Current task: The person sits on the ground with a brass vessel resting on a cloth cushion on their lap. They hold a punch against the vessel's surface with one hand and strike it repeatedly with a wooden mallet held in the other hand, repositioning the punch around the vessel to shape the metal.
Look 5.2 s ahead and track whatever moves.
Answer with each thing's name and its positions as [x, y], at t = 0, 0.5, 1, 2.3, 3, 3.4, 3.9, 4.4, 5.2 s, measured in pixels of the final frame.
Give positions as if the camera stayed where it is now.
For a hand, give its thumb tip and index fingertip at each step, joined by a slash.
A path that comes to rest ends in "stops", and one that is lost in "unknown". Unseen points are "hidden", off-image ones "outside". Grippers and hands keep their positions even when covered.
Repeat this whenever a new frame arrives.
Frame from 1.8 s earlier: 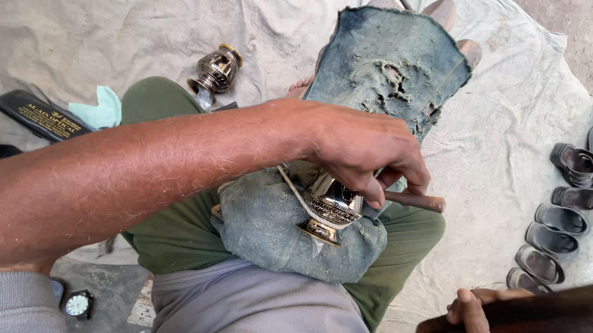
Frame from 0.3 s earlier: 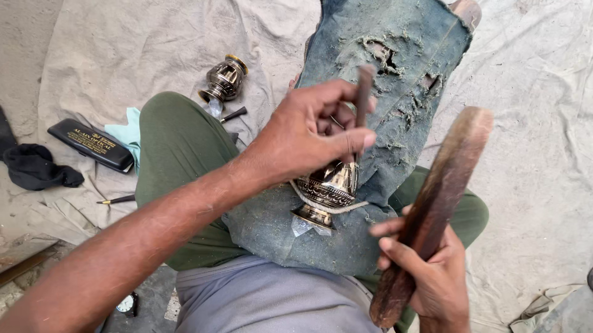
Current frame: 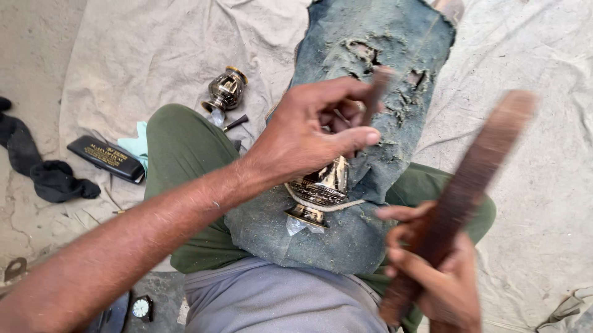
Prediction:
metal punch: [370, 107] [361, 116] [396, 160] [401, 161] [397, 154] [400, 149] [397, 145] [393, 142] [388, 135]
wooden mallet stick: [458, 205] [440, 206] [500, 224] [523, 188] [476, 155] [541, 147] [514, 149] [497, 147] [500, 141]
left hand: [370, 140]/[374, 111] [365, 144]/[370, 118] [379, 184]/[393, 162] [379, 180]/[395, 156] [378, 172]/[398, 145] [385, 175]/[399, 142] [389, 168]/[402, 137] [384, 161]/[402, 130] [380, 150]/[390, 124]
right hand: [389, 250]/[408, 212] [394, 249]/[413, 214] [421, 259]/[442, 238] [459, 229]/[471, 205] [458, 215]/[460, 186] [480, 184]/[503, 150] [477, 197]/[490, 168] [492, 207]/[497, 188] [499, 204]/[498, 176]

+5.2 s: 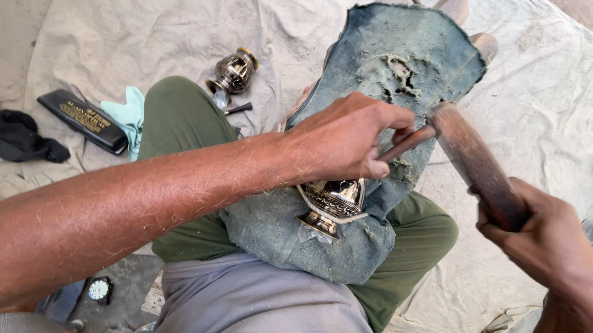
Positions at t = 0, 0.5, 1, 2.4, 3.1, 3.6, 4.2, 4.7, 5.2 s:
metal punch: [394, 153] [393, 146] [389, 144] [366, 133] [360, 128] [358, 128] [350, 128] stops
wooden mallet stick: [482, 174] [560, 170] [572, 169] [471, 114] [460, 95] [552, 57] [430, 102] [494, 43] [547, 53]
left hand: [383, 165]/[398, 142] [385, 165]/[395, 141] [386, 160]/[396, 135] [365, 157]/[363, 130] [364, 155]/[363, 124] [361, 152]/[356, 125] [357, 151]/[348, 122] stops
right hand: [470, 229]/[474, 205] [510, 184]/[540, 147] [531, 163]/[560, 127] [506, 170]/[486, 116] [500, 143]/[488, 96] [486, 107]/[504, 74] [459, 141]/[452, 103] [479, 109]/[494, 89] [484, 94]/[503, 73]

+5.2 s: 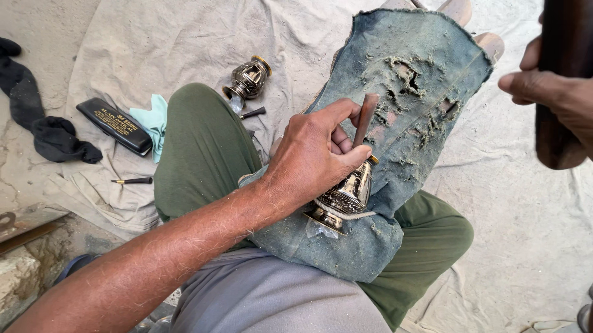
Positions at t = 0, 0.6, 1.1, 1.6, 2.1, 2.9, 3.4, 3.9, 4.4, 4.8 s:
metal punch: [361, 129] [350, 125] [357, 129] [358, 132] [358, 134] [366, 136] [398, 155] [394, 157] [402, 168] [375, 109]
wooden mallet stick: [567, 51] [405, 90] [502, 34] [578, 46] [592, 135] [587, 57] [564, 207] [554, 225] [556, 240] [467, 217]
left hand: [362, 154]/[358, 126] [356, 147]/[344, 126] [362, 152]/[355, 125] [362, 154]/[347, 137] [367, 158]/[350, 138] [370, 159]/[352, 146] [389, 181]/[398, 152] [386, 182]/[391, 154] [384, 185]/[395, 161] [389, 131]/[388, 96]
right hand: [500, 94]/[521, 73] [432, 116]/[428, 90] [502, 100]/[506, 54] [500, 75]/[525, 61] [525, 124]/[545, 112] [526, 108]/[536, 56] [524, 185]/[555, 155] [518, 205]/[548, 193] [520, 212]/[538, 220] [423, 241]/[436, 223]

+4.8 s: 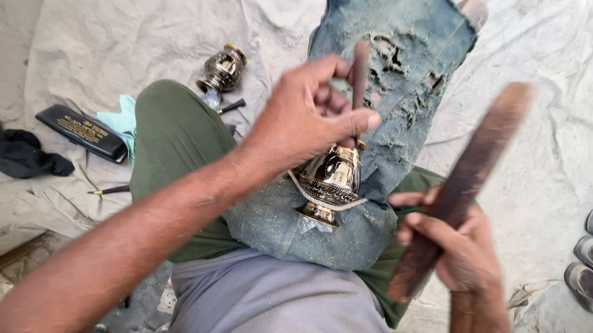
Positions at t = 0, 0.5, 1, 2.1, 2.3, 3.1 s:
metal punch: [359, 91] [331, 84] [354, 99] [360, 115] [358, 117] [353, 114]
wooden mallet stick: [459, 192] [441, 202] [434, 202] [432, 94] [436, 92] [508, 57]
left hand: [375, 112]/[371, 76] [349, 95]/[338, 70] [369, 119]/[366, 86] [358, 143]/[358, 114] [356, 144]/[357, 114] [353, 140]/[349, 115]
right hand: [417, 220]/[428, 201] [382, 235]/[398, 214] [380, 232]/[394, 213] [475, 143]/[470, 124] [468, 140]/[462, 116] [469, 109]/[484, 79]

